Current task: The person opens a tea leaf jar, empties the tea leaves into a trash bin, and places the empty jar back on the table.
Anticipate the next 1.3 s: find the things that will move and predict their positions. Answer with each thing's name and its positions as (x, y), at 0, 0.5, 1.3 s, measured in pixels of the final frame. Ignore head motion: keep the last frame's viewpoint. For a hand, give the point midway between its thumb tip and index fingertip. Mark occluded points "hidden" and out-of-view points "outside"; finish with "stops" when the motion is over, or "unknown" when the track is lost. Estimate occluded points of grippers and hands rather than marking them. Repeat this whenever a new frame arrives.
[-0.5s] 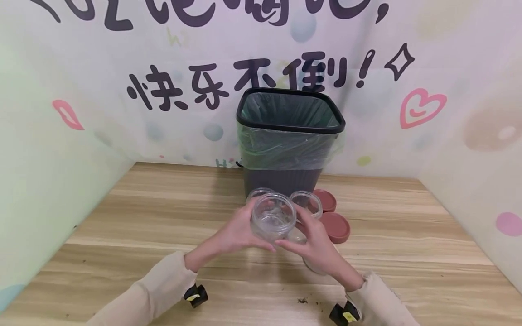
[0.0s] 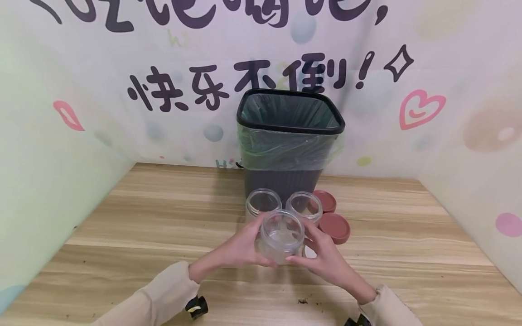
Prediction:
clear plastic jar: (282, 237) (281, 246) (281, 251)
left hand: (277, 238) (276, 246) (271, 255)
right hand: (286, 237) (287, 243) (285, 248)

